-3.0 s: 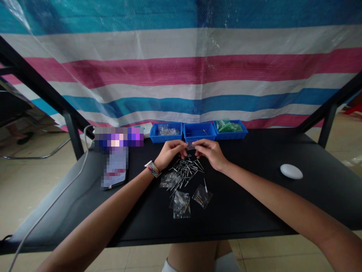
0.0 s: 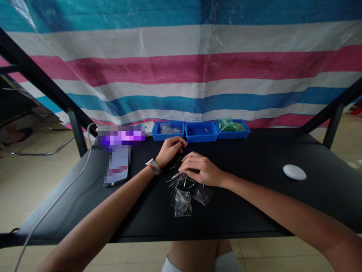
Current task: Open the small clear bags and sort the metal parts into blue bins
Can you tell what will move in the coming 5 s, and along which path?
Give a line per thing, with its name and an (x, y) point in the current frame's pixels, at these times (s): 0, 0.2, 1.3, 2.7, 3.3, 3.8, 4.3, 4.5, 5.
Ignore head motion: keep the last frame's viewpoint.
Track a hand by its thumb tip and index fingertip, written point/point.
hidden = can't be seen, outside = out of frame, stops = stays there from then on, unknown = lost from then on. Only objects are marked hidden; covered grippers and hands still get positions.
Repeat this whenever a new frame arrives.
small clear plastic bag: (187, 153) (189, 150) (194, 147) (192, 144) (192, 148) (181, 138) (173, 130) hidden hidden
left hand: (183, 144)/(186, 146) (183, 140)/(186, 146) (191, 147)/(189, 148) (186, 144)/(187, 144) (191, 149)/(188, 146) (182, 136)/(179, 139) (180, 139)/(181, 140) (188, 151)/(190, 153) (188, 155)/(190, 156)
right hand: (184, 172)/(180, 174) (193, 150)/(190, 150) (194, 148)/(195, 143) (198, 144)/(198, 142) (197, 146)/(198, 141) (198, 145)/(197, 145) (198, 148)/(196, 148) (196, 151)/(194, 150) (199, 163)/(189, 164)

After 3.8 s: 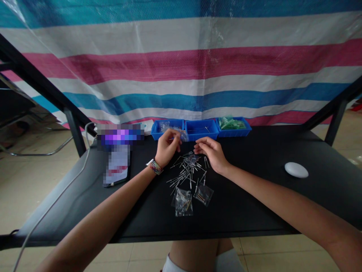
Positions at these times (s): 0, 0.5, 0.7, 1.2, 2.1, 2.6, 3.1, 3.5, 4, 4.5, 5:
small clear plastic bag: (181, 136) (173, 128) hidden hidden hidden hidden hidden hidden hidden hidden hidden
small clear plastic bag: (191, 159) (191, 159) (191, 159) (192, 155) (193, 148) (194, 140) (192, 143) (193, 144) (194, 142) (193, 144) (192, 140)
left hand: (182, 134)/(179, 138) (180, 138)/(181, 139) (188, 150)/(190, 151) (188, 154)/(190, 155) (192, 148)/(190, 151) (191, 144)/(188, 151) (191, 146)/(188, 146) (190, 145)/(189, 145) (190, 144)/(190, 140) (190, 144)/(189, 144) (187, 138)/(187, 143)
right hand: (198, 144)/(197, 143) (198, 146)/(197, 146) (196, 150)/(194, 149) (199, 162)/(190, 162) (195, 146)/(195, 145) (197, 144)/(197, 145) (196, 145)/(196, 145) (198, 144)/(195, 142) (199, 142)/(198, 139) (196, 143)/(194, 141) (198, 142)/(194, 140)

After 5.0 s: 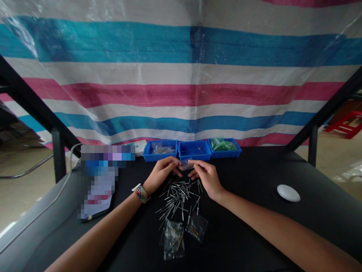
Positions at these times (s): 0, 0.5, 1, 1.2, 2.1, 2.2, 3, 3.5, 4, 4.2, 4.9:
small clear plastic bag: (186, 165) (187, 170) (187, 169) (185, 169) (166, 150) (167, 150) hidden hidden hidden hidden hidden
small clear plastic bag: (197, 227) (197, 227) (197, 227) (197, 227) (197, 227) (197, 227) (197, 227) (197, 227) (191, 229) (189, 203) (186, 172)
left hand: (181, 162)/(181, 166) (185, 169)/(185, 170) (183, 167)/(184, 165) (183, 169)/(184, 159) (163, 150)/(161, 146) (164, 152)/(164, 150) (181, 169)/(183, 171) (181, 170)/(183, 172) (180, 171)/(183, 172) (181, 171)/(183, 173) (187, 173)/(184, 175)
right hand: (192, 165)/(188, 163) (192, 167)/(191, 158) (192, 168)/(189, 167) (191, 168)/(191, 166) (193, 170)/(190, 170) (193, 169)/(189, 171) (189, 214)/(191, 219) (192, 245)/(193, 224) (200, 232)/(195, 227) (198, 207)/(195, 210) (188, 174)/(184, 172)

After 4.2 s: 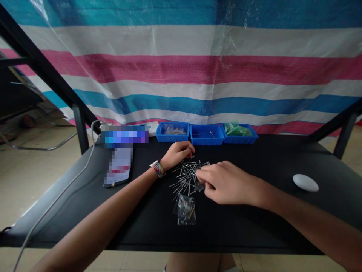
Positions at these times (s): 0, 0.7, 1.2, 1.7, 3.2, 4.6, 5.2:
small clear plastic bag: (200, 180) (197, 152) (197, 154) (197, 157) (199, 149) stops
left hand: (192, 152)/(194, 154) (198, 153)/(195, 155) (197, 152)/(194, 155) (198, 153)/(195, 156) (200, 150)/(197, 151) (201, 155)/(198, 156) (201, 156)/(197, 156)
right hand: (209, 185)/(206, 187) (199, 155)/(195, 153) (200, 153)/(200, 155) (200, 154)/(201, 158) (201, 151)/(202, 152) (204, 150)/(204, 144) (201, 153)/(202, 149)

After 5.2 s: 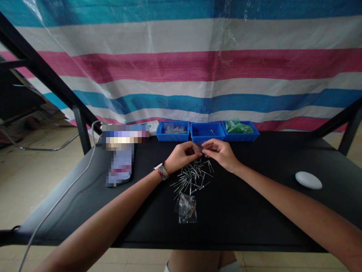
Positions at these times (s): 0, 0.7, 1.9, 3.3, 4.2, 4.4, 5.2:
small clear plastic bag: (201, 149) (201, 151) (184, 132) (176, 130) hidden hidden hidden
small clear plastic bag: (187, 206) (187, 206) (187, 206) (182, 204) (188, 183) (197, 157) (200, 147)
left hand: (202, 155)/(198, 155) (202, 154)/(199, 153) (188, 135)/(185, 139) (182, 138)/(181, 138) (183, 138)/(182, 138) (183, 137)/(185, 140) (200, 151)/(195, 151)
right hand: (202, 152)/(203, 148) (201, 154)/(202, 153) (203, 149)/(202, 148) (190, 227)/(180, 215) (196, 179)/(190, 179) (202, 155)/(199, 154) (204, 150)/(204, 149)

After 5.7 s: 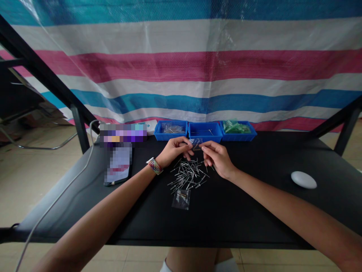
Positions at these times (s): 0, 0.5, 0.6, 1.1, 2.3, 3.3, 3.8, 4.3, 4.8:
small clear plastic bag: (195, 144) (196, 142) (196, 141) (195, 139) (177, 129) (175, 129) hidden hidden hidden
small clear plastic bag: (182, 199) (182, 199) (182, 199) (182, 199) (182, 199) (182, 201) (187, 164) (195, 147) (197, 147)
left hand: (194, 146)/(190, 147) (190, 142)/(193, 142) (191, 142)/(193, 140) (192, 145)/(190, 136) (168, 127)/(168, 123) (185, 147)/(189, 147) (189, 149)/(191, 148) (194, 152)/(195, 150) (192, 148)/(194, 144)
right hand: (202, 148)/(201, 148) (211, 146)/(203, 142) (211, 146)/(203, 142) (208, 149)/(199, 142) (207, 150)/(202, 154) (189, 213)/(179, 194) (195, 169)/(189, 169) (199, 152)/(197, 151) (203, 150)/(197, 144)

